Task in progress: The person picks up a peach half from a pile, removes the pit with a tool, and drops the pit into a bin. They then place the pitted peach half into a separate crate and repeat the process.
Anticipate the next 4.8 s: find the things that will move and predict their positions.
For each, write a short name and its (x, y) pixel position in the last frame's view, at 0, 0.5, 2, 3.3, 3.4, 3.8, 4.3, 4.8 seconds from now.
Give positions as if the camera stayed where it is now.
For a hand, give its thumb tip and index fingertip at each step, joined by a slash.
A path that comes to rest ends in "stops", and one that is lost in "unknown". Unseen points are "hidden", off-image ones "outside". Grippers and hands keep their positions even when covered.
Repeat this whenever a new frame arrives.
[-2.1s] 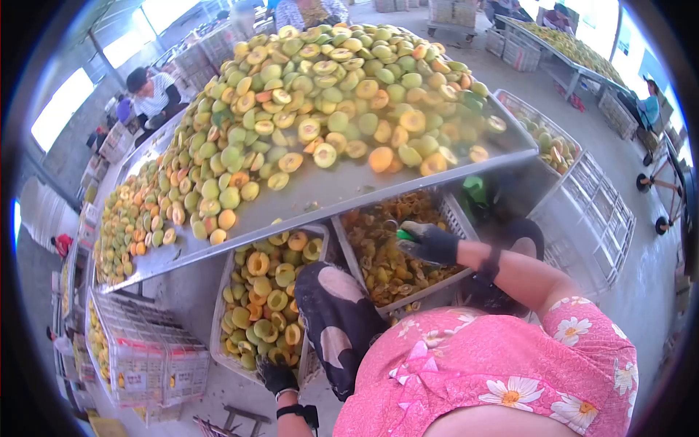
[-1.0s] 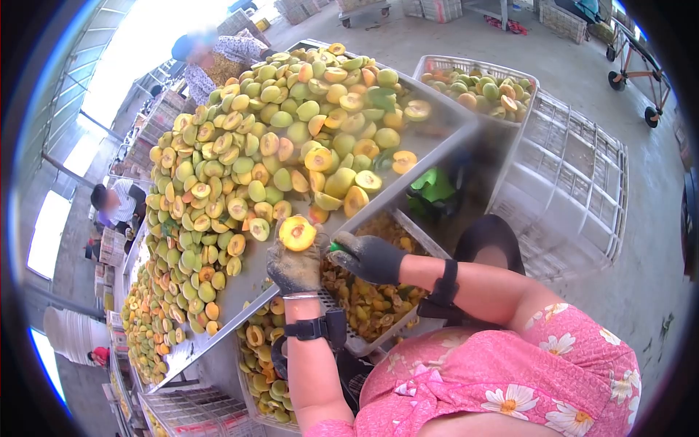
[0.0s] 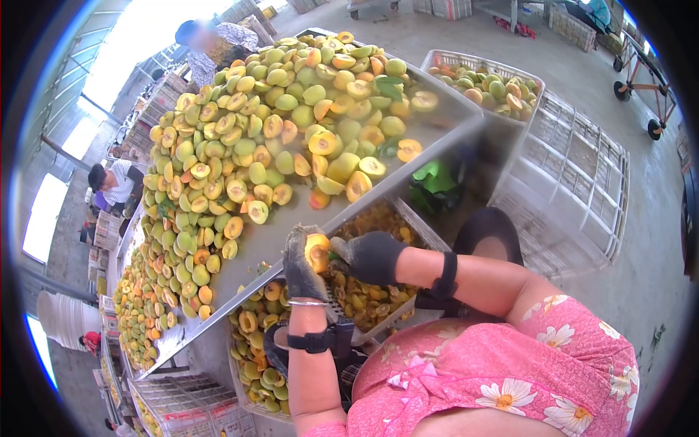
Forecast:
green-handled pitting tool: (333, 250) (328, 265) (339, 269) (358, 281) (357, 284) (342, 289) (333, 256) (332, 234)
orange peach half: (317, 251) (309, 259) (299, 274) hidden hidden hidden hidden hidden
pale green peach half: (258, 212) (258, 212) (258, 212) (258, 212) (258, 212) (258, 212) (281, 202) (309, 231)
left hand: (299, 232)/(315, 229) (280, 251)/(300, 235) (270, 264)/(290, 254) (274, 351)/(255, 346) (268, 347)/(254, 341) (248, 228)/(234, 212) (280, 199)/(269, 193) (283, 228)/(300, 212)
right hand: (336, 264)/(341, 251) (330, 274)/(330, 267) (344, 279)/(341, 265) (362, 287)/(364, 276) (364, 289)/(366, 279) (355, 292)/(350, 285) (338, 267)/(340, 255) (338, 245)/(337, 230)

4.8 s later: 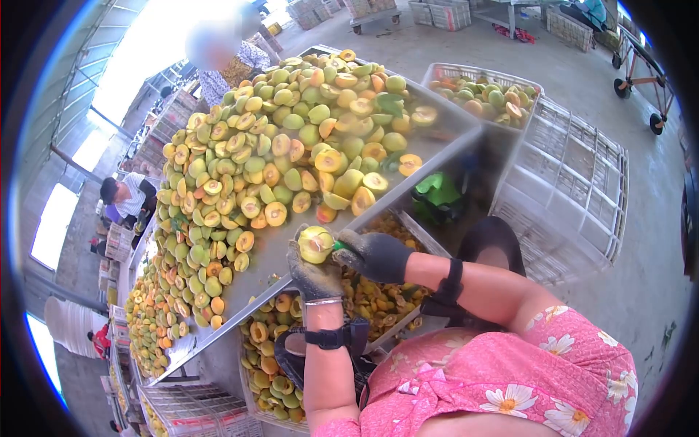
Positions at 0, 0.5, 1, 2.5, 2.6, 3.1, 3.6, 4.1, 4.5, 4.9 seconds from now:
green-handled pitting tool: (336, 246) (339, 254) (340, 266) (328, 308) (329, 309) (336, 285) (354, 285) (368, 285) (356, 292) (323, 281)
pale green peach half: (316, 244) (324, 252) (322, 258) (324, 302) (319, 301) (312, 297) (328, 307) hidden hidden hidden
yellow-green peach half: (241, 262) (241, 262) (241, 262) (241, 262) (241, 262) (241, 262) (241, 262) (241, 262) (242, 262) (258, 267)
left hand: (291, 241)/(307, 226) (310, 246)/(313, 236) (299, 251)/(314, 244) (305, 281)/(322, 281) (296, 280)/(318, 281) (286, 288)/(302, 280) (304, 297)/(313, 293) (235, 304)/(225, 303) (242, 261)/(224, 264) (256, 266)/(253, 256)
right hand: (342, 256)/(341, 242) (343, 268)/(338, 248) (338, 278)/(337, 268) (332, 315)/(345, 330) (334, 313)/(343, 327) (339, 293)/(332, 281) (372, 275)/(373, 269) (371, 293)/(377, 284) (365, 300)/(370, 290) (329, 290)/(330, 282)

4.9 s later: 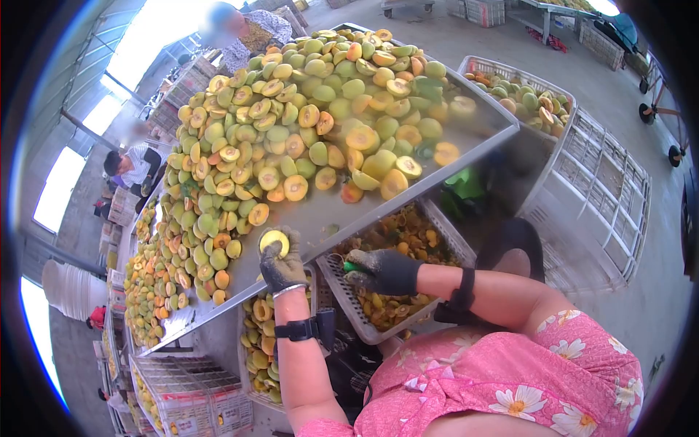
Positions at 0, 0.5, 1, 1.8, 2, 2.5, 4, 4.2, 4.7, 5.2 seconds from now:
green-handled pitting tool: (347, 265) (360, 253) (362, 274) (373, 306) (381, 295) (361, 283) (356, 262) (358, 256) (359, 270) (355, 283)
yellow-green peach half: (274, 244) (346, 250) (355, 268) hidden hidden hidden hidden hidden hidden hidden
yellow peach half: (258, 214) (258, 214) (258, 214) (258, 214) (258, 214) (270, 215) (343, 254) (346, 252) (347, 258) (344, 265)
left hand: (272, 243)/(270, 231) (325, 237)/(339, 227) (322, 244)/(356, 256) (242, 308)/(252, 296) (253, 252)/(246, 246) (272, 211)/(263, 213) (309, 247)/(334, 238) (312, 242)/(336, 232) (312, 247)/(335, 241) (301, 249)/(333, 244)
right hand: (353, 276)/(354, 267) (362, 263)/(354, 227) (360, 285)/(357, 277) (375, 316)/(375, 311) (382, 304)/(386, 291) (367, 286)/(366, 282) (356, 275)/(357, 262) (357, 268)/(359, 257) (356, 279)/(354, 274) (364, 283)/(365, 304)

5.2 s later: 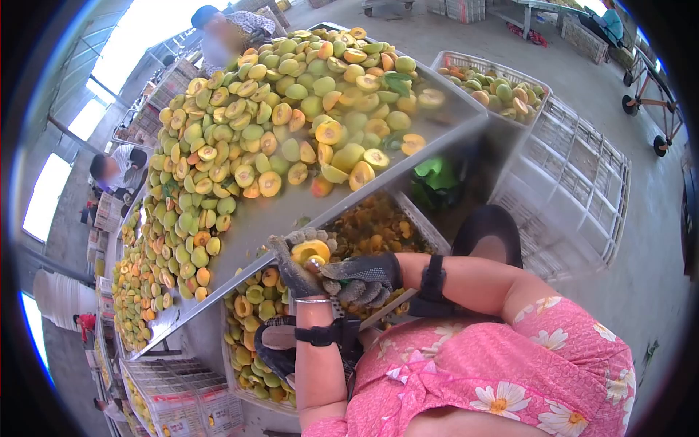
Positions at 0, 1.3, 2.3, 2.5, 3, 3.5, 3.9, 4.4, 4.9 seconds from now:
green-handled pitting tool: (321, 270) (353, 275) (333, 267) (333, 262) (316, 256) (304, 270) (309, 281) (301, 301) (305, 295)
yellow-orange peach half: (270, 184) (270, 184) (275, 193) (280, 214) (281, 252) (293, 264) (289, 275) (301, 276) (300, 282)
left hand: (270, 239)/(300, 233) (274, 375)/(259, 371) (280, 193)/(263, 177) (286, 212)/(270, 198) (252, 246)/(272, 237) (271, 258)/(280, 248) (258, 267)/(273, 264) (277, 266)/(293, 266) (272, 264)/(294, 267)
right hand: (329, 270)/(332, 290) (352, 288)/(355, 274) (342, 275)/(341, 267) (341, 271)/(338, 263) (319, 270)/(318, 260) (301, 278)/(303, 266) (305, 292)/(309, 285) (307, 304)/(306, 319) (312, 299)/(311, 314)

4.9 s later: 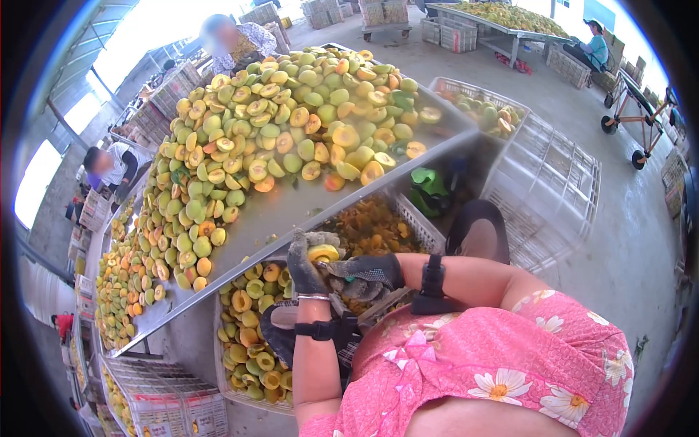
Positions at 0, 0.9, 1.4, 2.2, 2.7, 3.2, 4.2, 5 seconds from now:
green-handled pitting tool: (328, 265) (336, 265) (337, 254) (333, 263) (363, 252) (354, 262) (341, 222) (334, 254)
yellow-orange peach half: (322, 255) (316, 261) (325, 267) (279, 291) hidden hidden hidden hidden
orange peach half: (264, 184) (264, 184) (264, 184) (264, 184) (264, 184) (264, 184) (300, 214) (320, 244)
left hand: (300, 234)/(320, 238) (288, 252)/(301, 246) (296, 255)/(314, 246) (265, 279)/(274, 267) (256, 384)/(246, 386) (240, 217)/(236, 214) (278, 209)/(290, 200) (299, 233)/(315, 227)
right hand: (335, 269)/(332, 285) (342, 272)/(341, 260) (347, 259)/(343, 248) (331, 281)/(330, 274) (362, 270)/(359, 254) (358, 272)/(356, 262) (345, 233)/(346, 225) (335, 264)/(337, 259)

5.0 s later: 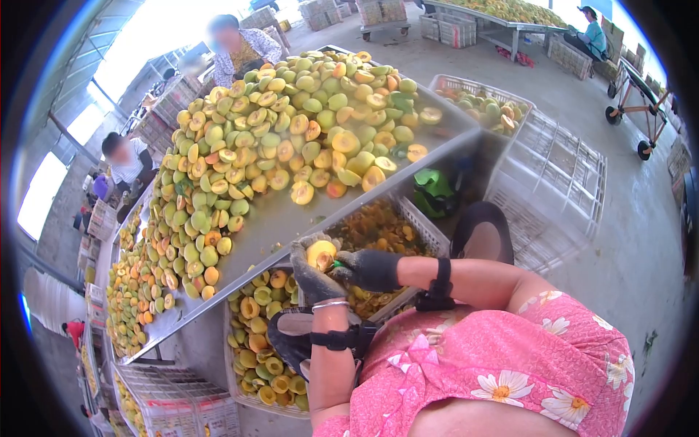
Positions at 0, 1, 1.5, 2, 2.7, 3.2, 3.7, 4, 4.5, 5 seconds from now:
green-handled pitting tool: (335, 263) (341, 260) (357, 241) (375, 256) (371, 256) (340, 245) (319, 255) (320, 266) (324, 272) (331, 284)
orange peach half: (320, 256) (309, 268) (330, 276) hidden hidden hidden hidden hidden hidden hidden
pale yellow peach half: (301, 192) (301, 192) (301, 192) (301, 192) (310, 191) (293, 234) (307, 254) (306, 266) (308, 266) (322, 268)
left hand: (300, 245)/(315, 238) (283, 262)/(301, 252) (310, 263)/(316, 260) (239, 258)/(234, 254) (312, 194)/(299, 187) (285, 239)/(283, 223) (288, 255)/(299, 242) (275, 265)/(298, 249) (267, 265)/(289, 250) (297, 260)/(317, 254)
right hand: (336, 274)/(339, 267) (343, 269)/(344, 269) (368, 250)/(368, 240) (378, 265)/(381, 262) (378, 266)/(377, 257) (348, 257)/(347, 246) (326, 264)/(329, 253) (323, 277)/(326, 264) (323, 282)/(321, 279) (333, 286)/(332, 302)

